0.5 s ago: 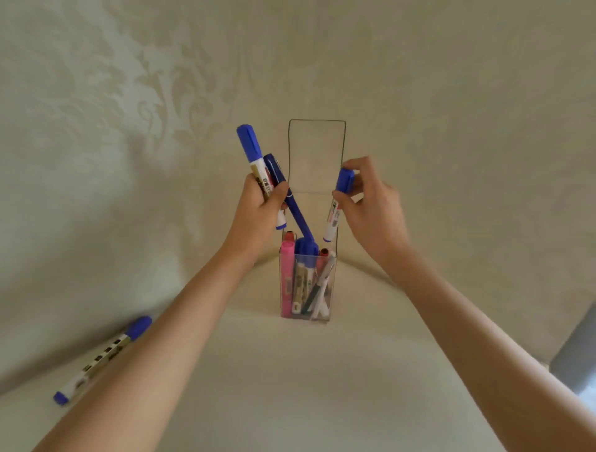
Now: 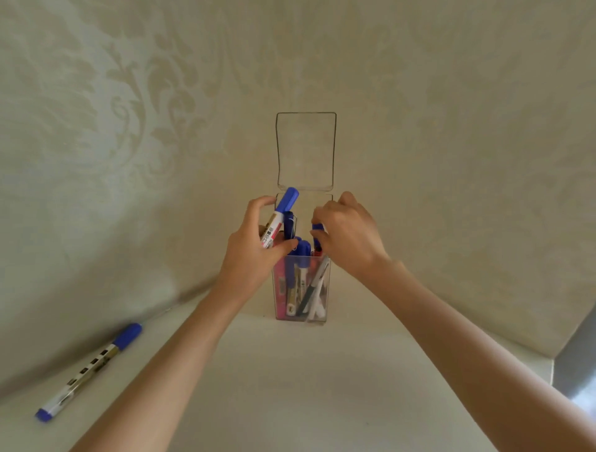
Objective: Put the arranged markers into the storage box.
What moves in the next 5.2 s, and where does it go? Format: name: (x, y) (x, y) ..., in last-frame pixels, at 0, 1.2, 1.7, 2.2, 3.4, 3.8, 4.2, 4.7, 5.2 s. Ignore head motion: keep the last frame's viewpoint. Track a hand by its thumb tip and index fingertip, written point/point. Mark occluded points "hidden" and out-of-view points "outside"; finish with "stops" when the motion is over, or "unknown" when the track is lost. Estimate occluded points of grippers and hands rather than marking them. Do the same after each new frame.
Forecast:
blue-capped white marker: (277, 220) (250, 241) (282, 245) (322, 234) (303, 280) stops
dark blue pen: (290, 250) (293, 286) stops
small blue-capped white marker: (318, 244) (311, 261) (315, 261) stops
gold paint marker: hidden (189, 446) (189, 446) outside (281, 220) (282, 284) (283, 271) stops
blue-capped marker with black squares: (89, 372) (89, 372) (89, 372) (89, 372) (89, 372) (89, 372) (126, 321) (149, 344) (324, 196)
left hand: (298, 237)/(280, 201) (247, 239)/(258, 239) (272, 260)/(270, 258) (259, 403)/(250, 386) (282, 193)/(276, 174) (290, 238)/(289, 235) (144, 318)/(149, 315) (143, 355)/(148, 346) (284, 282)/(261, 241)
right hand: (315, 223)/(316, 219) (293, 241)/(293, 241) (288, 238)/(297, 214) (339, 220)/(355, 202) (329, 243)/(311, 224) (332, 245)/(314, 226) (248, 297)/(232, 290) (180, 322)/(198, 301) (348, 183)/(365, 155)

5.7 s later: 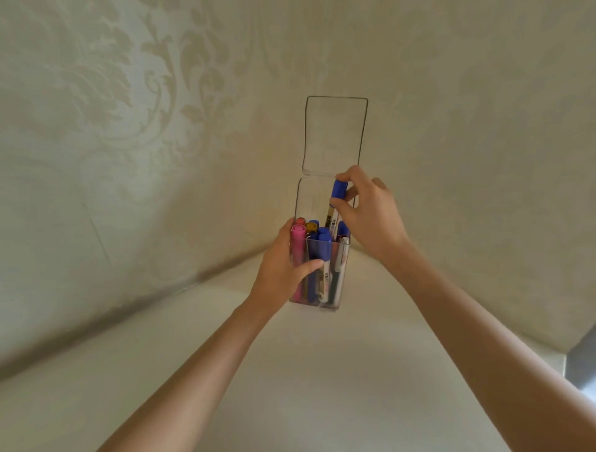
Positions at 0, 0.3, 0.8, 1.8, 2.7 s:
blue-capped marker with black squares: (333, 216) (333, 217) (327, 218) (326, 233) (326, 226)
left hand: (324, 263)/(312, 224) (325, 261)/(308, 219) (323, 261)/(313, 226) (306, 156)/(313, 127) (316, 268)/(295, 218)
right hand: (336, 198)/(338, 180) (338, 197)/(335, 183) (338, 188)/(335, 182) (364, 136)/(359, 129) (337, 257)/(352, 219)

